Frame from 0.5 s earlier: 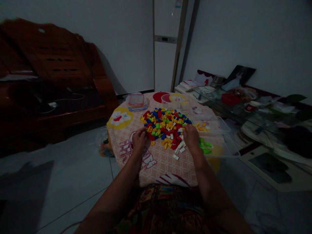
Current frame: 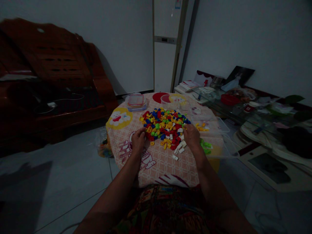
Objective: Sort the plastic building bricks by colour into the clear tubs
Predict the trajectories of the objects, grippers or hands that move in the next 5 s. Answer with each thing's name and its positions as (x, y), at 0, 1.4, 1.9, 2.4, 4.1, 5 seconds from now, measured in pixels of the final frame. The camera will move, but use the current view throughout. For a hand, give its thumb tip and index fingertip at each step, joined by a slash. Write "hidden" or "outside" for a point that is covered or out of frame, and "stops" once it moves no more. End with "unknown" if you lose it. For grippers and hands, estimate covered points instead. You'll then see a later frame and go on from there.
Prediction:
left hand: (144, 133)/(146, 129) (138, 117)/(137, 115) stops
right hand: (185, 130)/(182, 128) (170, 125)/(167, 119) (170, 130)/(167, 124) (163, 130)/(158, 123) (173, 120)/(172, 122) (177, 120)/(173, 120)

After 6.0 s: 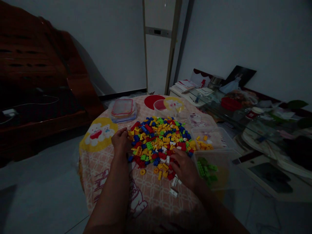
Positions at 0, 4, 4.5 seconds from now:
right hand: (172, 163)/(169, 159) (190, 125)/(187, 124) (194, 123)/(190, 121)

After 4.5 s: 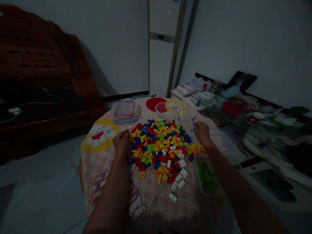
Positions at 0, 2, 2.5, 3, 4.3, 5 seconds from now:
small blue brick: hidden hidden (191, 135) (198, 129) hidden hidden
right hand: (195, 127)/(191, 124) (191, 142)/(187, 138) (191, 137)/(191, 135) (197, 130)/(196, 130) (186, 158)/(186, 159) (186, 155)/(181, 154)

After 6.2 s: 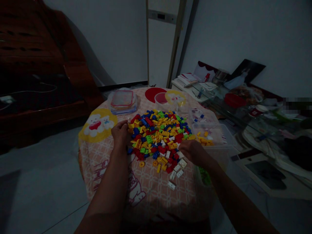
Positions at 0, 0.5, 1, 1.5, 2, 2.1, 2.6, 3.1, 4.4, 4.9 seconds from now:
small blue brick: hidden hidden hidden (184, 132) (191, 126) hidden hidden hidden hidden hidden
right hand: (182, 150)/(181, 154) (181, 145)/(175, 145) (177, 151)/(176, 152) (183, 136)/(184, 137) (192, 128)/(188, 127) (182, 145)/(181, 149) (182, 149)/(178, 150) (181, 160)/(179, 162) (172, 140)/(170, 141) (161, 145)/(160, 146)

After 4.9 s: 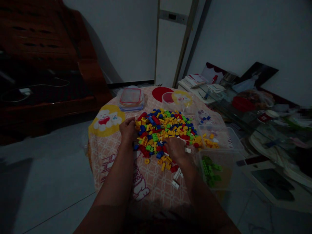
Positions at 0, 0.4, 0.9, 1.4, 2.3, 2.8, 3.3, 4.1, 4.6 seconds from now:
small blue brick: (165, 143) (168, 147) (204, 119) hidden hidden hidden hidden hidden hidden
small blue brick: hidden hidden hidden hidden (163, 146) (194, 138) hidden hidden hidden
right hand: (166, 143)/(165, 145) (167, 147)/(167, 145) (204, 123)/(204, 122) (172, 143)/(171, 146) (163, 147)/(163, 145) (193, 140)/(193, 141) (201, 133)/(197, 133) (159, 148)/(160, 148) (159, 148)/(160, 148)

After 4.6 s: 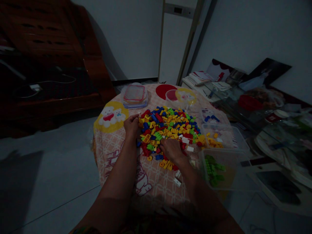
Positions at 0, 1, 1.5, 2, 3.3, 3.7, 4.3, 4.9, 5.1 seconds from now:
blue building brick: (139, 144) (139, 144) (139, 144) (139, 144) (139, 144) (139, 144) (138, 145) (152, 152) (163, 152)
blue building brick: (159, 150) (169, 147) (220, 115) (216, 121) stops
right hand: (162, 146)/(162, 146) (168, 149)/(166, 146) (218, 117)/(218, 112) (155, 141)/(153, 137) (201, 127)/(199, 125) (186, 136)/(183, 133) (141, 146)/(140, 145) (151, 154)/(151, 152) (162, 155)/(161, 151)

